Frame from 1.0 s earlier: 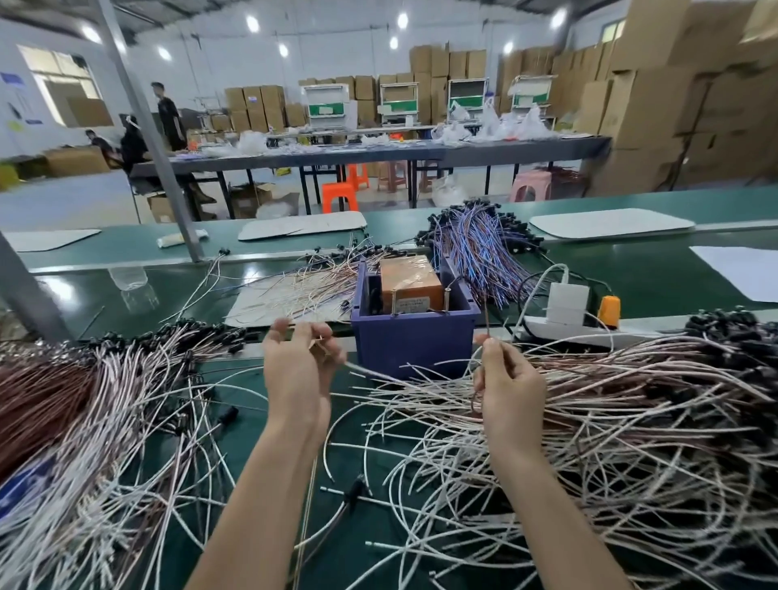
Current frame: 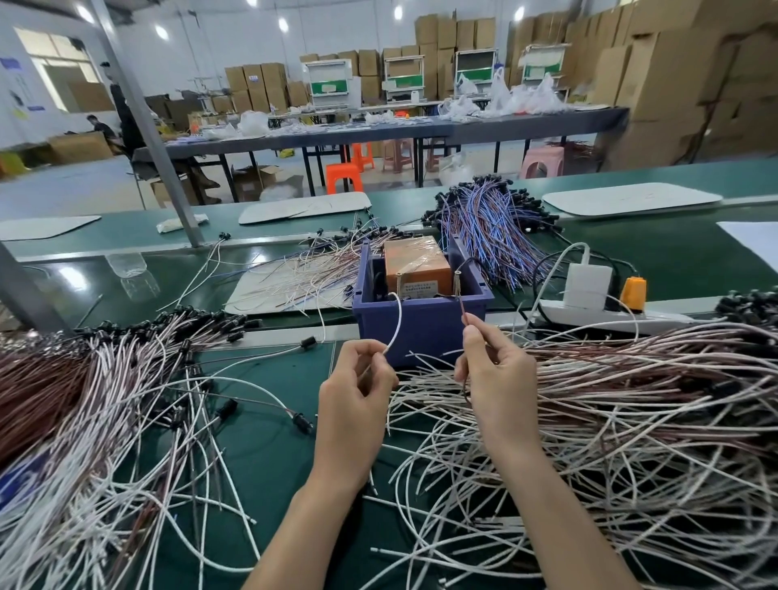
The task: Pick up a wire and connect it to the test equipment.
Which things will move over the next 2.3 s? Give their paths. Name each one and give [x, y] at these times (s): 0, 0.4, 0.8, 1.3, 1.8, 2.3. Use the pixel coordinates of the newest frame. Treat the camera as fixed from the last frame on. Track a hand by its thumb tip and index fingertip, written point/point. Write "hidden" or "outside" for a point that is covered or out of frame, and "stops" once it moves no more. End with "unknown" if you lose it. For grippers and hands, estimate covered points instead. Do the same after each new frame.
left hand: [381, 354]/[391, 354] [390, 364]/[396, 365] [393, 368]/[397, 366] [394, 365]/[400, 365] [395, 366]/[401, 366] [327, 343]/[318, 323]
right hand: [472, 327]/[464, 311] [472, 328]/[464, 312] [473, 327]/[465, 311] [466, 323]/[460, 307] [465, 324]/[461, 307] [541, 326]/[509, 314]

